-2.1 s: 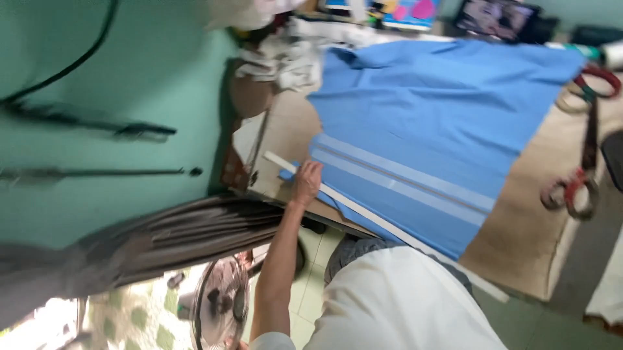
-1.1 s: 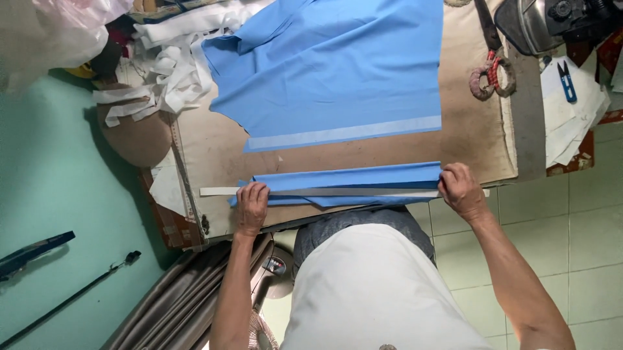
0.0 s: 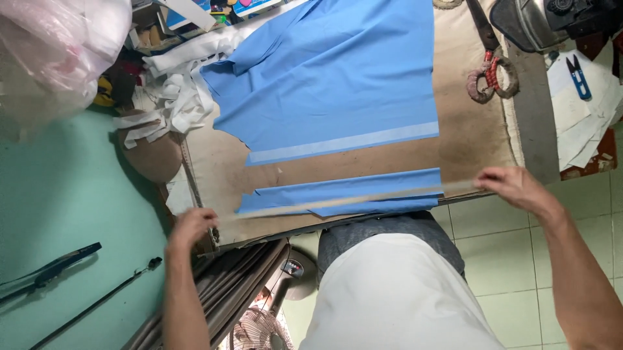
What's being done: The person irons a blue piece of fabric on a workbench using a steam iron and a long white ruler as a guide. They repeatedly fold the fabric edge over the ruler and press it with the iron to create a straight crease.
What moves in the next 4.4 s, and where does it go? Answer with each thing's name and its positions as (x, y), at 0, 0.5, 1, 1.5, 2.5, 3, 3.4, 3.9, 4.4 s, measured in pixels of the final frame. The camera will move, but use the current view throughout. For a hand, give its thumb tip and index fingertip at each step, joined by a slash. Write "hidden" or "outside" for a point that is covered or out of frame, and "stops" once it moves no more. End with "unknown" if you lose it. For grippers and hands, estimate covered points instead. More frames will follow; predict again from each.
long white ruler strip: (343, 201) (330, 146) (325, 131) (329, 122) (362, 93) (382, 86) (382, 81) (373, 80) (365, 85)
left hand: (216, 222)/(218, 219) (200, 171)/(205, 173) (200, 168)/(201, 168) (200, 167)/(201, 165) (414, 132)/(423, 126) (414, 132)/(424, 124) (414, 131)/(423, 124) (417, 130)/(423, 124) (426, 136)/(420, 127)
right hand: (478, 182)/(476, 187) (448, 125)/(451, 130) (446, 122)/(455, 128) (448, 120)/(455, 126) (448, 122)/(455, 124) (454, 118)/(455, 120) (449, 118)/(451, 121) (440, 134)/(445, 128) (433, 133)/(442, 132)

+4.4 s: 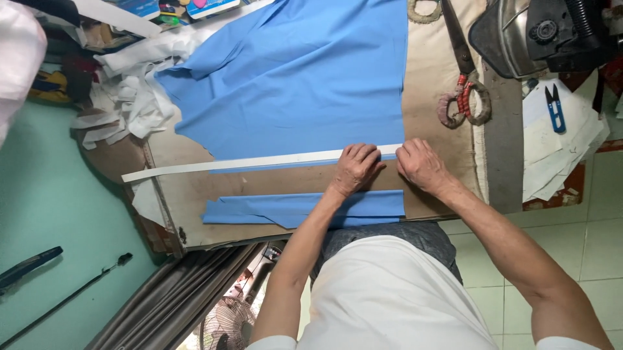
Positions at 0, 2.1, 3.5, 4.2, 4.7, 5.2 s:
long white ruler strip: (273, 160) (273, 155) (260, 162) (259, 162) (254, 161) (250, 162)
large blue fabric panel: (300, 89) (307, 84) (287, 91) (278, 94) (272, 90) (266, 94)
steam iron with green hose: (540, 34) (540, 34) (415, 170) (361, 172) (329, 168) (313, 171)
left hand: (385, 162)/(381, 152) (380, 151)/(382, 150) (329, 162)/(321, 159) (297, 159)/(294, 160) (274, 167)/(267, 162) (241, 165)/(236, 166)

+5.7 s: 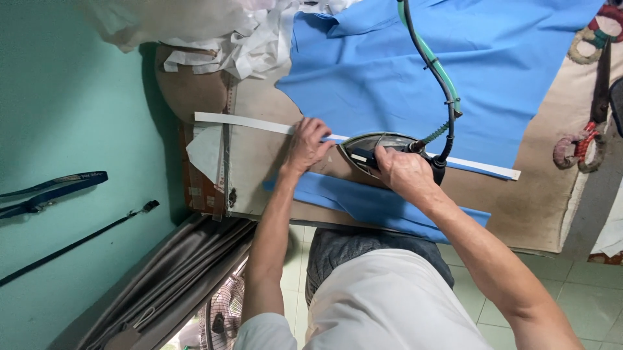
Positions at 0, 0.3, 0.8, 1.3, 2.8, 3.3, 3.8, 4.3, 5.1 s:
long white ruler strip: (343, 139) (338, 139) (338, 139) (331, 138) (388, 152) (405, 160) stops
large blue fabric panel: (428, 78) (428, 77) (432, 77) (415, 85) (441, 74) (424, 75) (424, 75) (433, 86) (459, 101)
steam iron with green hose: (387, 157) (386, 158) (380, 159) (368, 159) (330, 153) (337, 161) (350, 159) (366, 162) (369, 165)
left hand: (335, 142)/(328, 137) (304, 137)/(296, 136) (300, 132)/(294, 134) (300, 132)/(295, 128) (284, 120)/(287, 116) (288, 221)/(289, 216) (306, 119)/(308, 114) (375, 40)/outside (381, 74)/(379, 69)
right hand: (374, 175)/(385, 161) (373, 174)/(384, 160) (368, 172)/(380, 159) (356, 171)/(368, 159) (316, 163)/(324, 148) (316, 162)/(324, 147) (331, 160)/(335, 147) (340, 162)/(348, 149) (345, 159)/(350, 155)

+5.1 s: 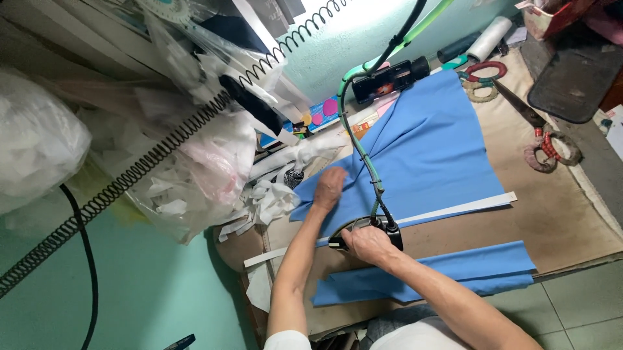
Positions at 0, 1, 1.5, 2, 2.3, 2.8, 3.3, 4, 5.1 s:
long white ruler strip: (401, 222) (401, 222) (401, 222) (401, 222) (401, 222) (401, 222) (401, 222) (401, 222) (382, 217)
steam iron with green hose: (365, 238) (367, 233) (455, 230) (527, 223) (552, 223) (577, 206) (603, 78) (597, 69) (597, 69)
short transparent ruler: hidden hidden (382, 222) (458, 212) (523, 203) (557, 196) (588, 190) (480, 224) (480, 224)
left hand: (347, 174)/(345, 171) (298, 210)/(293, 206) (352, 232)/(351, 223) (405, 227)/(411, 222) (442, 222)/(462, 214) (470, 212)/(497, 202) (497, 221)/(520, 209) (416, 231)/(419, 222) (392, 212)/(394, 210)
right hand: (348, 241)/(350, 237) (353, 234)/(355, 234) (440, 240)/(443, 228) (511, 228)/(521, 214) (540, 221)/(555, 202) (562, 199)/(585, 195) (588, 71)/(607, 65) (538, 160)/(541, 160) (499, 187)/(501, 186)

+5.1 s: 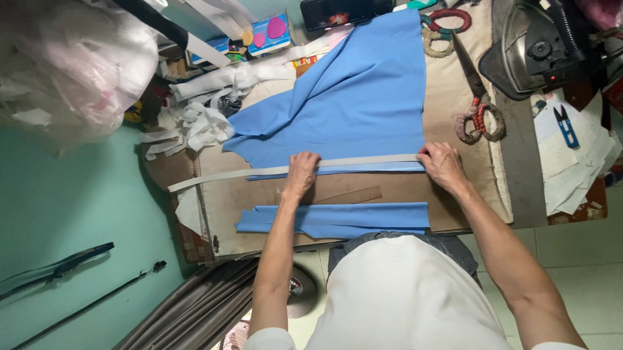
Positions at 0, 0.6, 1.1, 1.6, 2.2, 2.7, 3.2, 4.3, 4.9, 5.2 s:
left hand: (317, 162)/(320, 161) (362, 172)/(364, 164) (361, 170)/(363, 167) (368, 173)/(363, 171) (368, 157)/(366, 155) (396, 155)/(392, 153) (398, 153)/(393, 153) (403, 150)/(397, 151) (403, 152)/(396, 152) (397, 153)/(390, 153)
right hand: (418, 156)/(421, 156) (413, 167)/(417, 169) (406, 174)/(405, 171) (405, 170)/(408, 169) (406, 151)/(409, 149) (410, 151)/(413, 149) (414, 150)/(417, 150) (467, 122)/(477, 114) (412, 151)/(417, 150) (416, 150)/(419, 150)

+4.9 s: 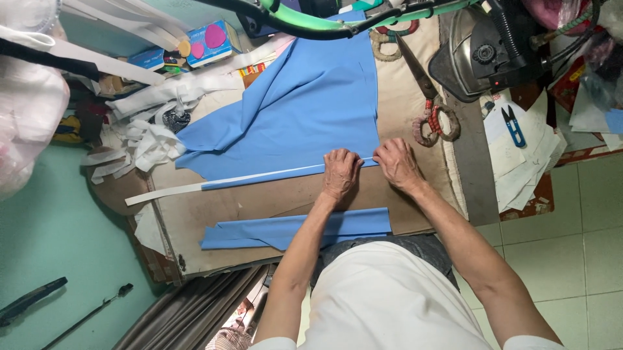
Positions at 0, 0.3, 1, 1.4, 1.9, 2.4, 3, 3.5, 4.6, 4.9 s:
long white ruler strip: (263, 176) (262, 177) (264, 176) (265, 176) (262, 176) (259, 175) (249, 176) stops
large blue fabric panel: (302, 112) (302, 113) (301, 112) (303, 112) (300, 110) (298, 108) (294, 113) (289, 114) stops
steam iron with green hose: (484, 53) (484, 53) (484, 53) (484, 53) (484, 53) (486, 49) (414, 169) (396, 174) (355, 168) (353, 169)
left hand: (363, 160)/(356, 160) (356, 162)/(350, 161) (355, 164)/(358, 163) (353, 164)/(361, 161) (360, 161)/(355, 161) (358, 159)/(353, 159) (358, 161)/(353, 162) (338, 163)/(334, 164) (294, 171)/(290, 171) (278, 172)/(274, 173)
right hand: (372, 157)/(377, 156) (376, 156)/(379, 156) (376, 156)/(381, 156) (377, 157)/(381, 156) (378, 157)/(383, 155) (482, 32)/(514, 22) (403, 158)/(419, 144) (381, 181)/(399, 169) (351, 184)/(350, 168) (346, 185)/(348, 170)

